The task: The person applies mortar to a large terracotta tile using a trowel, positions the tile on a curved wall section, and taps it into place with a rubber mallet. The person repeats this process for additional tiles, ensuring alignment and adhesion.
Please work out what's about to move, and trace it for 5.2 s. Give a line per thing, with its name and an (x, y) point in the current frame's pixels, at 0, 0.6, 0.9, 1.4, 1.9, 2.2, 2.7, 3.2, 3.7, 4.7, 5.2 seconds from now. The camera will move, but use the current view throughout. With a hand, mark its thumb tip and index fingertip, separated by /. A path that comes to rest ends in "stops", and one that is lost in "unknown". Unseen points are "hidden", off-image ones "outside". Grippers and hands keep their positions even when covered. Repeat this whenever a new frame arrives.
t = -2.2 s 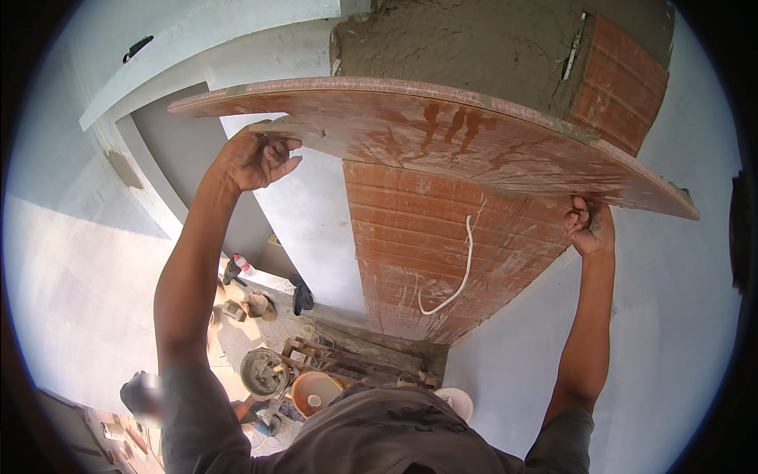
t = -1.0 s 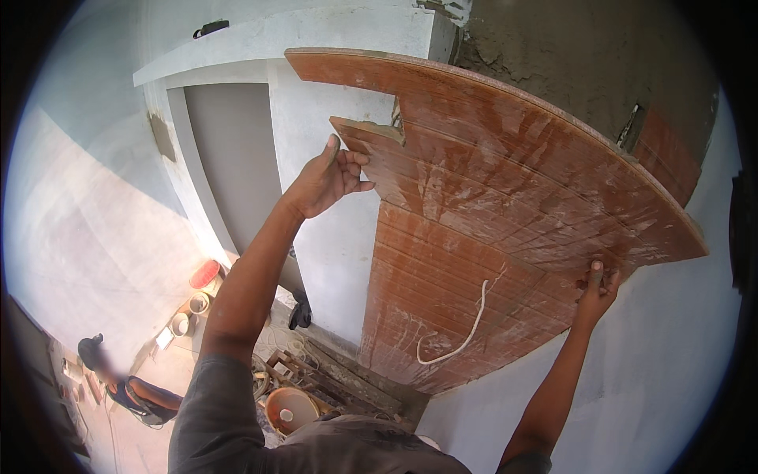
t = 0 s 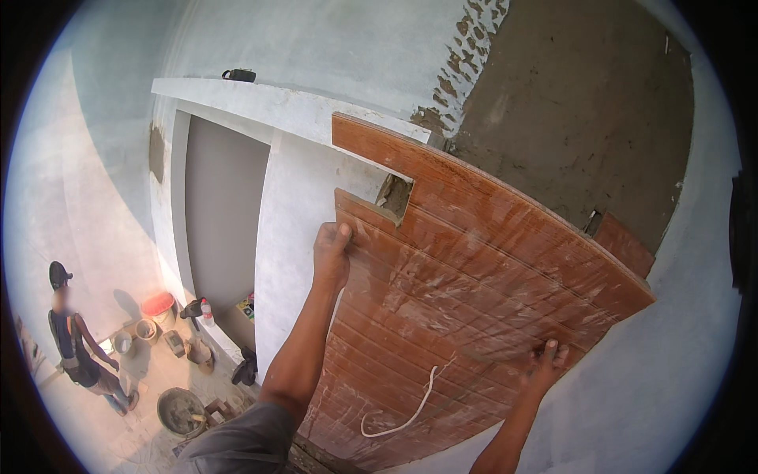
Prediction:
large notched terracotta tile: (486, 255) (523, 260) (523, 269) (526, 270) (516, 269) (521, 267) (524, 278) (523, 291) (526, 287) (511, 309) (511, 284)
left hand: (344, 226)/(342, 227) (410, 230)/(397, 238) (416, 232)/(402, 246) (423, 227)/(405, 241) (425, 225)/(407, 239) (426, 227)/(408, 241) (421, 222)/(404, 234) (414, 219)/(398, 228) (408, 220)/(394, 230) (392, 212)/(393, 211) (413, 226)/(385, 223)
right hand: (555, 338)/(554, 343) (596, 350)/(590, 362) (594, 350)/(589, 360) (591, 348)/(587, 353) (588, 346)/(585, 352) (591, 346)/(589, 351) (590, 345)/(586, 352) (588, 348)/(587, 350) (585, 343)/(582, 352) (579, 338)/(583, 348) (574, 341)/(586, 347)

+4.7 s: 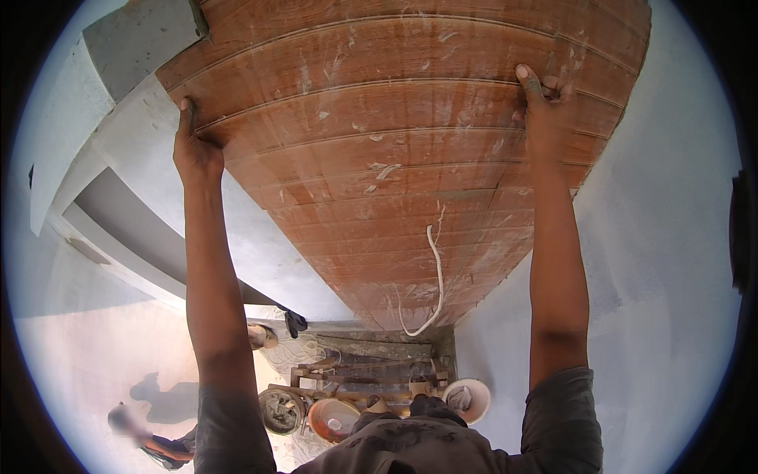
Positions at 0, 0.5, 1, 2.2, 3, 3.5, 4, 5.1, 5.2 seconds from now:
large notched terracotta tile: (379, 77) (378, 56) (383, 58) (380, 60) (349, 67) hidden hidden hidden hidden
left hand: (184, 103)/(197, 98) (211, 94)/(201, 114) (249, 93)/(199, 106) (344, 122)/(295, 91) (335, 128)/(287, 96) unknown
right hand: (518, 66)/(538, 80) (514, 72)/(542, 77) (474, 90)/(505, 72) (404, 136)/(440, 87) (443, 111)/(488, 69) outside (476, 376)/(477, 380) (335, 393)/(333, 390) (333, 393)/(332, 390)

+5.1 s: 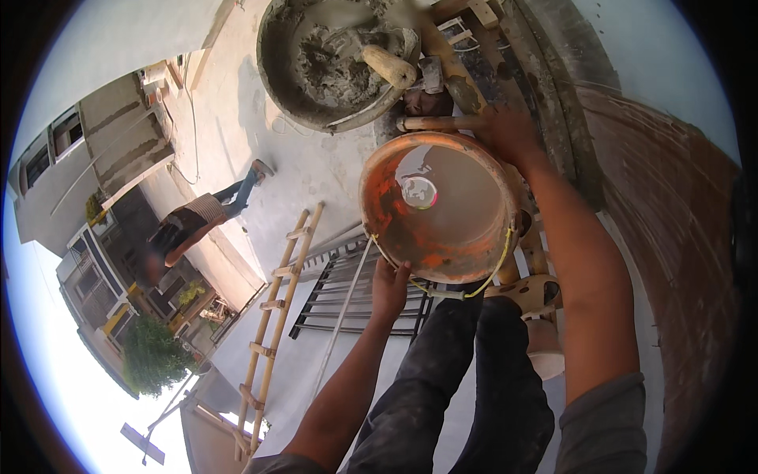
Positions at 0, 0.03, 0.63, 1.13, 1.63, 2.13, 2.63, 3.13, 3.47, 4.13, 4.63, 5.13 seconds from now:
rubber mallet with wooden handle: (456, 122) (454, 119) (517, 111) (610, 455) hidden hidden hidden hidden hidden hidden hidden outside
left hand: (404, 261)/(398, 251) (404, 259)/(398, 250) (405, 253)/(393, 247) (626, 440)/(662, 385) unknown
right hand: (485, 128)/(488, 118) (483, 127)/(487, 116) (584, 170)/(595, 164) outside/(573, 473) unknown

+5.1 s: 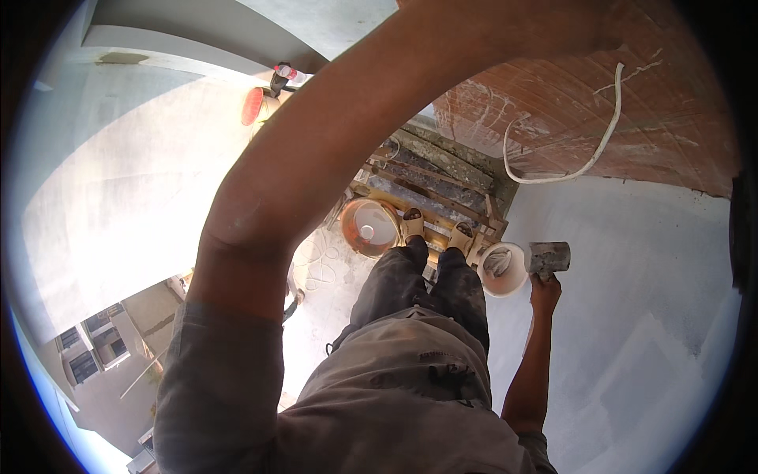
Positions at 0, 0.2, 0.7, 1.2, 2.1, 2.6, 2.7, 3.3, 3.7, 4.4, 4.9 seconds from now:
rubber mallet with wooden handle: (546, 273) (506, 355) (476, 274) (423, 274) (431, 251) (421, 227) (423, 216) (431, 182) (421, 150) (405, 134) (410, 79)
small tile spacer: hidden hidden hidden hidden (501, 262) (494, 244) (491, 237) (462, 176) (451, 141) (426, 123) hidden
left hand: (598, 48)/outside (382, 214)/(372, 191) (474, 270)/(475, 282) (426, 266)/(437, 273) (442, 248)/(442, 251) (438, 222)/(445, 221) (440, 209)/(448, 208) (454, 172)/(459, 175) (446, 150)/(449, 145) (421, 125)/(432, 126) (428, 63)/(432, 66)
right hand: (533, 272)/(537, 274) (494, 358)/(498, 359) (465, 280)/(469, 291) (499, 271)/(503, 267) (500, 266)/(501, 267) (449, 228)/(450, 223) (449, 211)/(453, 207) (470, 180)/(465, 180) (464, 141)/(466, 149) (433, 115)/(440, 120) unknown

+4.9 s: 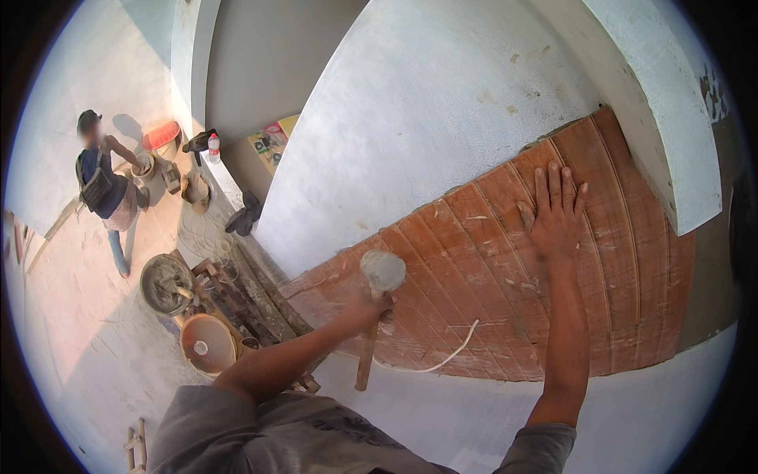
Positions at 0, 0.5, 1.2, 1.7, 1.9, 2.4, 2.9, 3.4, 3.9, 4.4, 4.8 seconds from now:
rubber mallet with wooden handle: (377, 299) (416, 225) (424, 217) (427, 213) (429, 213) (433, 216) (426, 217) (425, 217) (427, 214) (395, 280) (478, 350)
left hand: (394, 299)/(393, 299) (435, 217)/(434, 219) (441, 210)/(441, 208) (442, 211)/(443, 213) (446, 211)/(446, 212) (449, 210)/(449, 210) (442, 209)/(443, 207) (441, 209)/(441, 209) (442, 211)/(444, 211) (415, 271)/(409, 276) (461, 353)/(455, 314)
right hand: (517, 208)/(536, 176) (535, 187)/(558, 156) (533, 186)/(555, 156) (531, 188)/(554, 158) (535, 184)/(560, 155) unknown

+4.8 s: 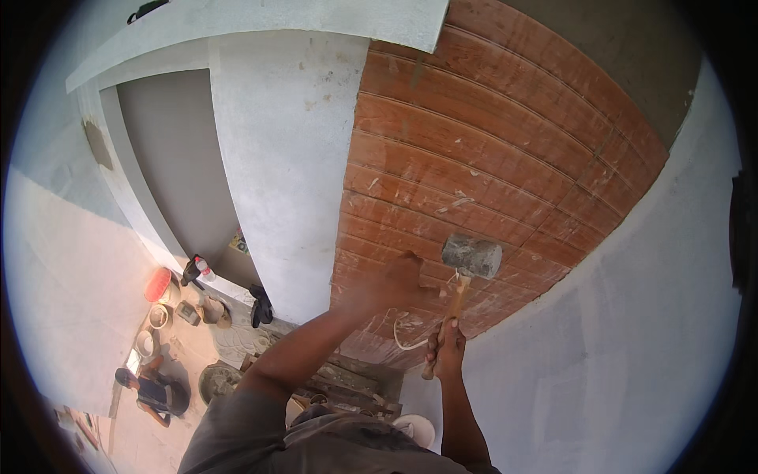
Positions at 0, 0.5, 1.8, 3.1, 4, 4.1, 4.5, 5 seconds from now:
rubber mallet with wooden handle: (463, 284) (538, 252) (569, 149) (517, 86) (528, 130) (519, 117) (528, 109) (593, 168)
left hand: (438, 294)/(416, 266) (461, 139)/(492, 80) unknown
right hand: (455, 320)/(439, 332) (522, 272)/(486, 271) (551, 181)/(541, 185) (523, 129)/(526, 142) (521, 157)/(518, 160) (520, 147)/(519, 154) (526, 148)/(523, 165) (570, 199)/(553, 214)

